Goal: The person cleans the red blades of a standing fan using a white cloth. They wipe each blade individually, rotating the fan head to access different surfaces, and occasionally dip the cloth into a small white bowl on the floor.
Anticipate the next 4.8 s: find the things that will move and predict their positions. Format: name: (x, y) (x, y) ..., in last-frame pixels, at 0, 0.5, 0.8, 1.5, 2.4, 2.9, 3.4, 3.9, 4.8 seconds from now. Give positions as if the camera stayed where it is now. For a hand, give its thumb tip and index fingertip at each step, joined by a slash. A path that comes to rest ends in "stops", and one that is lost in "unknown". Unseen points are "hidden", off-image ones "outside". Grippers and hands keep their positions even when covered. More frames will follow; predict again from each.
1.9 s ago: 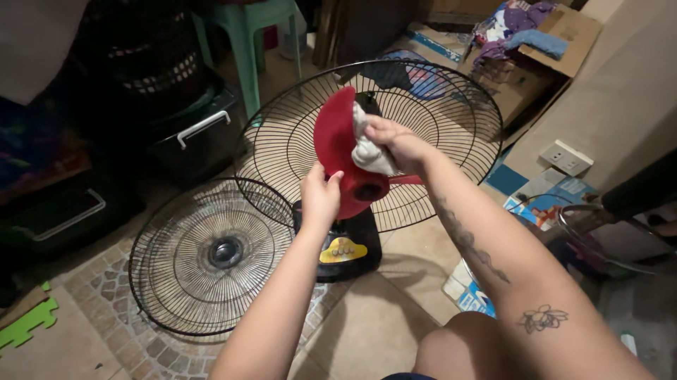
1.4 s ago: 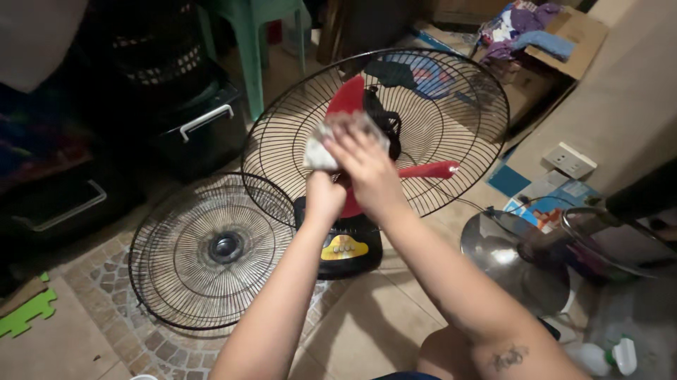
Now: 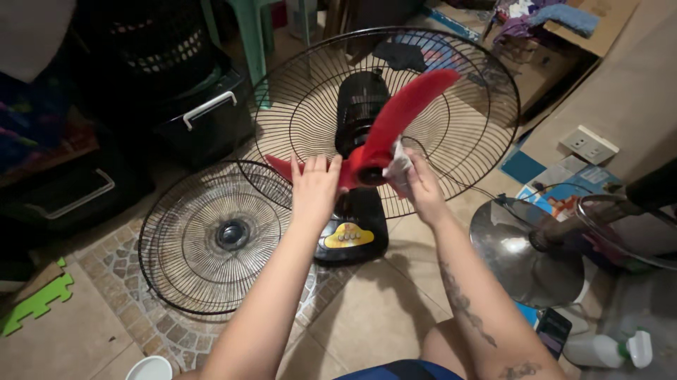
white cloth: (398, 165) (423, 232) (309, 262) outside (131, 367) (138, 363) (120, 365) (126, 362) (358, 180)
fan head with red blades: (371, 167) (349, 173) (185, 231) (185, 231) (185, 231) (185, 231) (185, 231) (185, 231) (293, 204)
left hand: (346, 191)/(338, 152) (332, 190)/(327, 154) (254, 251)/(257, 226) outside (132, 378)/(125, 371) (142, 371)/(136, 374) outside (118, 373)/(120, 377) (279, 151)/(260, 133)
right hand: (413, 166)/(400, 155) (425, 226)/(423, 219) (308, 250)/(298, 255) outside (137, 377)/(123, 369) (138, 371)/(122, 374) (128, 369)/(112, 373) (124, 371)/(115, 371) (375, 196)/(374, 178)

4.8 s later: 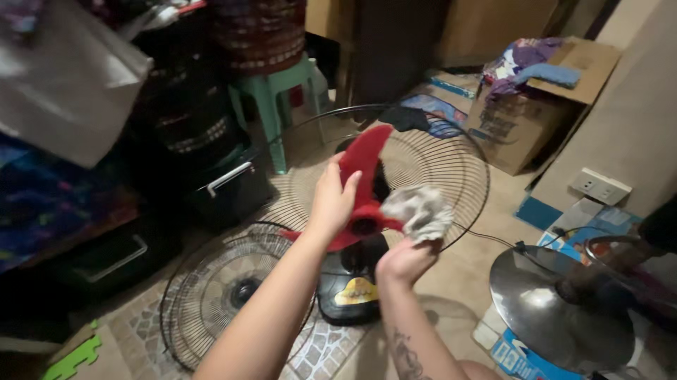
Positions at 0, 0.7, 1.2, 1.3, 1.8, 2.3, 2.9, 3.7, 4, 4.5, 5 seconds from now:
white cloth: (420, 212) (532, 151) (470, 192) (494, 187) (462, 199) (467, 218) (435, 202) (428, 203) (433, 198) (445, 208) (453, 201)
fan head with red blades: (363, 218) (451, 187) (447, 193) (446, 194) (437, 191) (433, 192) (435, 189) (435, 189) (431, 189) stops
left hand: (355, 174)/(341, 156) (423, 146)/(429, 133) (404, 149)/(404, 140) (400, 149)/(400, 137) (373, 168)/(373, 164) (367, 176)/(368, 173) (368, 187)/(367, 183) (373, 193)/(372, 189) (371, 196)/(371, 194) stops
right hand: (435, 230)/(436, 213) (555, 156)/(550, 151) (473, 206)/(474, 188) (493, 202)/(493, 182) (457, 210)/(465, 191) (458, 221)/(465, 214) (428, 209)/(440, 194) (436, 195)/(448, 198) (423, 209)/(429, 198) (450, 219)/(452, 210) (457, 220)/(459, 202)

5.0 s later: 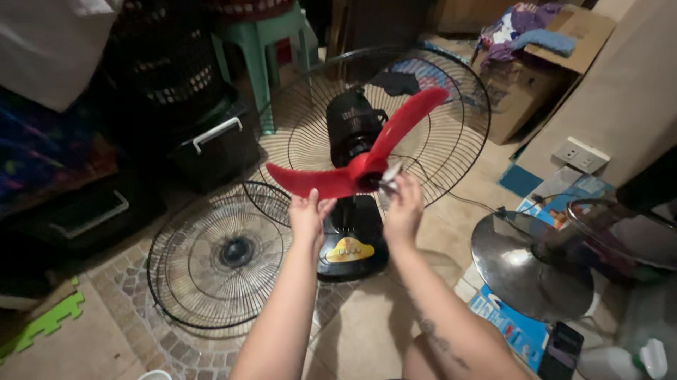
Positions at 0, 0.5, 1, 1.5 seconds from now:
white cloth: (390, 177) (386, 175) (379, 133) (397, 117)
right hand: (397, 194)/(395, 177) (391, 185)/(391, 166) (385, 162)/(378, 141) (398, 136)/(390, 128)

